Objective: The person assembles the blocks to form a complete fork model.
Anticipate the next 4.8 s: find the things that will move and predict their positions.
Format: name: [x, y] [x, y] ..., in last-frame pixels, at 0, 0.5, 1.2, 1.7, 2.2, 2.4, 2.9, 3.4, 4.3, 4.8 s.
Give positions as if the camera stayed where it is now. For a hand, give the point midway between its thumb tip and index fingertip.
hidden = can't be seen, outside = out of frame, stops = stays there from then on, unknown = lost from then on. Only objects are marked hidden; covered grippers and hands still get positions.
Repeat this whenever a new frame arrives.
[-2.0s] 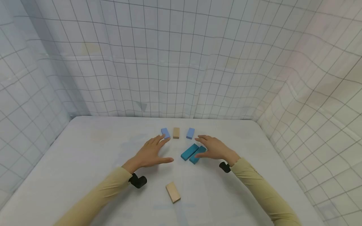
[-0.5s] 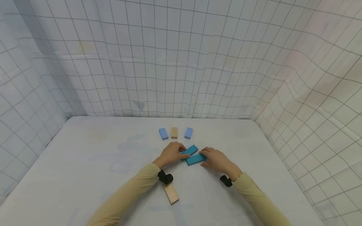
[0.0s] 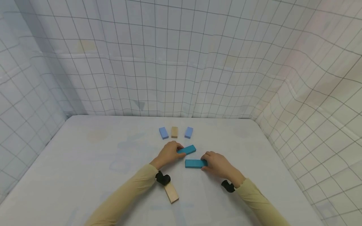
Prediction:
long teal block: [186, 151] [180, 149] [171, 158] [174, 158] stops
long teal block: [196, 164] [197, 162] [194, 159] [193, 155] [192, 153] [191, 153] [190, 150] [183, 147] [176, 145] [175, 145]
left hand: [179, 152] [171, 153] [166, 160] [170, 161] [170, 159] [170, 163] [171, 165] stops
right hand: [196, 165] [196, 165] [193, 163] [192, 160] [191, 158] [191, 157] [190, 154] [183, 149] [175, 146] [175, 147]

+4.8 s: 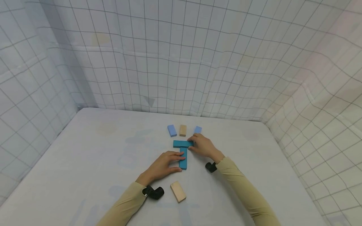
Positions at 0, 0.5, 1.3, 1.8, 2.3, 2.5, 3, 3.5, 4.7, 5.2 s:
right hand: [182, 145] [183, 146] [183, 146] [182, 146] [182, 146] [183, 146] [183, 146] [183, 146] [181, 173] [175, 190]

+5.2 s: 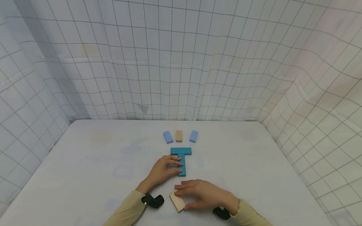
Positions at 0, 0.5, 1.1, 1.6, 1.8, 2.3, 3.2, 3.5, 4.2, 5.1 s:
plain wooden block: [178, 201] [180, 199] [183, 191] [186, 189] [186, 189] [184, 189] [183, 185] stops
right hand: [174, 200] [176, 198] [179, 192] [182, 194] [182, 194] [181, 194] [179, 191] stops

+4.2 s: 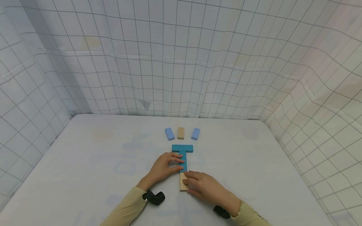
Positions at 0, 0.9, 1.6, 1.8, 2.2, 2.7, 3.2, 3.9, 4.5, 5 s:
left hand: [178, 165] [178, 165] [178, 166] [178, 166] [178, 167] [178, 167] [180, 172] stops
right hand: [180, 186] [180, 186] [181, 187] [181, 187] [181, 187] [181, 187] [182, 188] [182, 189] [185, 182] [190, 142]

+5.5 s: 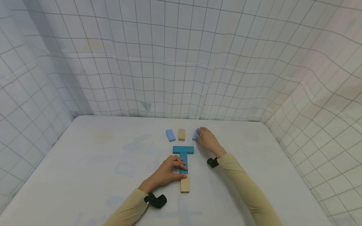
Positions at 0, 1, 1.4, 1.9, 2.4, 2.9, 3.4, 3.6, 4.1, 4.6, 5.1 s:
right hand: [191, 132] [190, 138] [189, 139] [189, 141] stops

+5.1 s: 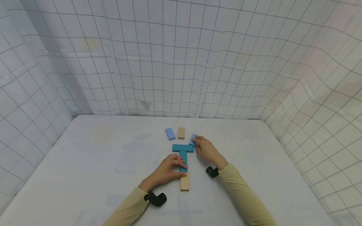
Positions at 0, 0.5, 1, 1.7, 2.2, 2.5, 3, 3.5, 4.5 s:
right hand: [189, 142] [188, 142] [183, 147] [182, 147] [185, 144] unknown

